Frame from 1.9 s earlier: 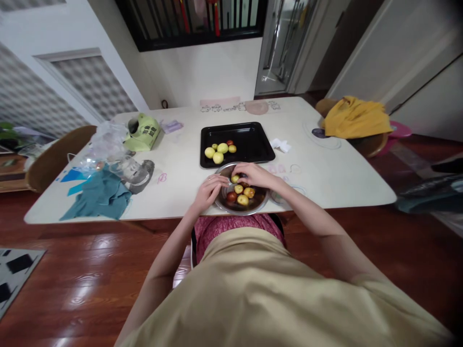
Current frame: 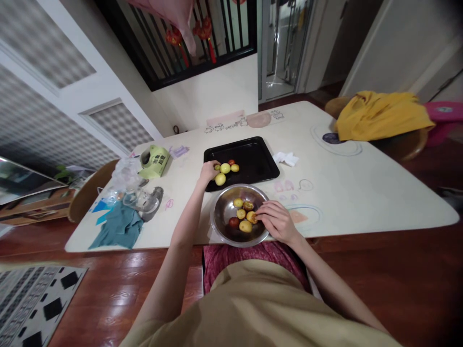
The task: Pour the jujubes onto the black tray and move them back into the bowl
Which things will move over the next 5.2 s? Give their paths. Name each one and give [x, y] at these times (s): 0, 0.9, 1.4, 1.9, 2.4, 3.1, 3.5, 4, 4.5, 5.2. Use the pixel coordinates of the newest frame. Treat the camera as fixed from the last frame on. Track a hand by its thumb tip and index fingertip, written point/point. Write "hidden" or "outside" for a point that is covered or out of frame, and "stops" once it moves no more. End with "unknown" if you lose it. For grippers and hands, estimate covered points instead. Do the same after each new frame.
small green spotted jujube: [217, 167] [232, 203] [232, 209] stops
yellow-green jujube: [235, 168] [235, 168] [235, 168] [235, 168] [235, 168] [235, 169] [240, 169] [244, 168] [232, 215] [230, 217]
left hand: [217, 171]/[221, 167] [233, 207]/[238, 200] [229, 214]/[236, 206] [231, 211]/[236, 206] [219, 206]/[226, 208] [221, 204]/[233, 205] [221, 205]/[233, 206] [221, 206]/[232, 207] [219, 205]/[228, 204] [218, 205]/[227, 205]
right hand: [262, 218]/[254, 223] [261, 217]/[255, 222] [262, 218]/[255, 223] [262, 217]/[254, 222] [266, 212]/[257, 219] [241, 170]/[234, 169] [241, 171]/[236, 169] [245, 172]/[239, 168] [233, 219]/[227, 216] [234, 219]/[231, 218]

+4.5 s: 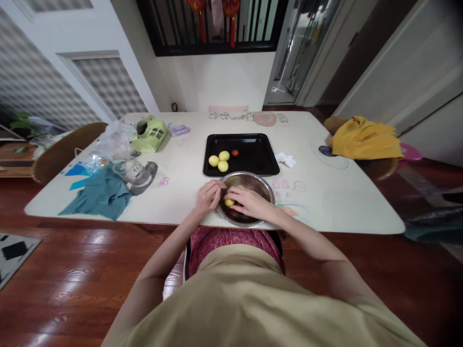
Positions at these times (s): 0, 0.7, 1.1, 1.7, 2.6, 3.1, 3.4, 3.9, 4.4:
small red jujube: [235, 153] [235, 153] [235, 153] [236, 152] [261, 181] [262, 192] [260, 191] [265, 197] [265, 197]
left hand: [219, 189]/[227, 191] [219, 189]/[226, 191] [219, 190]/[226, 192] [230, 156]/[235, 151] [252, 185]/[258, 179] [252, 197]/[261, 191] [247, 190]/[253, 185] [225, 171]/[227, 168] [216, 168]/[216, 159]
right hand: [230, 206]/[224, 202] [230, 206]/[227, 204] [264, 190]/[258, 191] [266, 197]/[255, 200] [270, 198]/[257, 200] [264, 198]/[253, 195] [262, 199]/[250, 195] [261, 201]/[249, 196] [269, 202]/[254, 196]

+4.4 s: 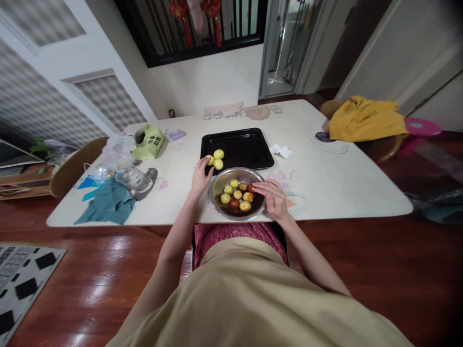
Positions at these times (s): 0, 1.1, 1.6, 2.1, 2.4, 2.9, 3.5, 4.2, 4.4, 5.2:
large pale yellow fruit: [210, 160] [212, 162] [235, 183] stops
large pale yellow fruit: [218, 164] [218, 164] [218, 164] [218, 164] [218, 164] [218, 164] [223, 162] [233, 185] [247, 187] [247, 188]
left hand: [212, 167]/[212, 158] [217, 168]/[215, 156] [238, 192]/[241, 177] [237, 190]/[240, 181] [237, 187]/[241, 179] [233, 180]/[237, 171] [218, 168]/[228, 160] [235, 191]/[233, 178] [249, 196]/[249, 184] [246, 194]/[246, 181]

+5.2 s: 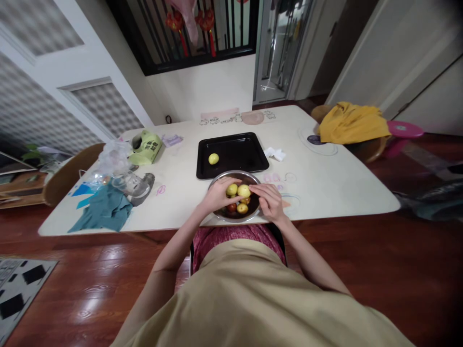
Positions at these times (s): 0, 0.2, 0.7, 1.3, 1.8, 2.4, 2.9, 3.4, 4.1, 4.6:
large pale yellow fruit: [213, 158] [213, 158] [214, 159] [213, 165] [228, 199] [234, 200] [233, 201] [234, 204] [235, 203] [236, 201]
left hand: [243, 197]/[243, 184] [234, 184]/[234, 173] [215, 165]/[219, 155] [215, 172]/[217, 159] [229, 205]/[232, 192] [236, 207]/[233, 195] [239, 207]/[230, 197] [233, 205]/[226, 193] [231, 207]/[241, 202] [237, 209]/[241, 200]

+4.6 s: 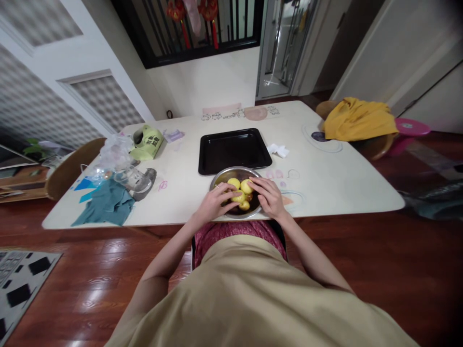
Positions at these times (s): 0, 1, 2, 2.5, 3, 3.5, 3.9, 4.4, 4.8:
stainless steel bowl: [237, 192] [237, 192] [240, 193] [234, 154] [235, 144] [234, 142] [242, 140] [263, 140] [241, 191]
left hand: [240, 205]/[243, 196] [210, 181]/[214, 178] [212, 185]/[219, 181] [218, 167]/[215, 148] [228, 163]/[222, 147] [223, 164]/[223, 149] [223, 164]/[223, 151] [222, 163]/[219, 151] [214, 175]/[222, 165]
right hand: [257, 196]/[246, 184] [272, 185]/[258, 177] [257, 195]/[256, 195] [256, 158]/[252, 158] [247, 139]/[245, 142] [245, 130]/[245, 129] [253, 128]/[253, 124] [284, 130]/[283, 129] [258, 179]/[254, 179]

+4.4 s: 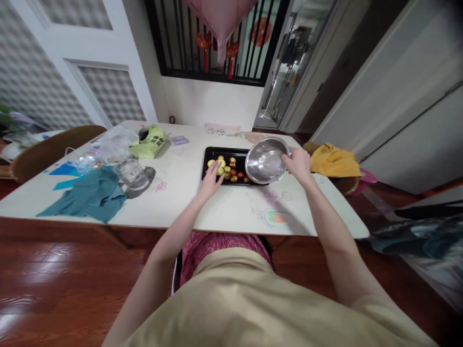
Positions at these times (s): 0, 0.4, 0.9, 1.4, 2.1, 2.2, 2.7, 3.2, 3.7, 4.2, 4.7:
stainless steel bowl: [267, 161] [243, 203] [239, 209] stops
orange mottled jujube: [245, 179] [245, 179] [245, 179] [247, 175] [241, 206] stops
left hand: [224, 174]/[222, 163] [220, 184]/[226, 176] [219, 202]/[231, 197] [219, 202]/[230, 199] [219, 201]/[229, 201] [219, 201]/[228, 201] [218, 200]/[227, 201] [217, 200]/[227, 201] [223, 176]/[227, 171] [217, 179]/[226, 178] [222, 180]/[225, 179]
right hand: [284, 157]/[282, 156] [257, 195]/[252, 194] [250, 177]/[249, 177] [243, 177]/[242, 175] [239, 211]/[234, 207] [239, 212]/[235, 206] [240, 208]/[234, 204] [237, 206]/[234, 199] [261, 209]/[249, 205] stops

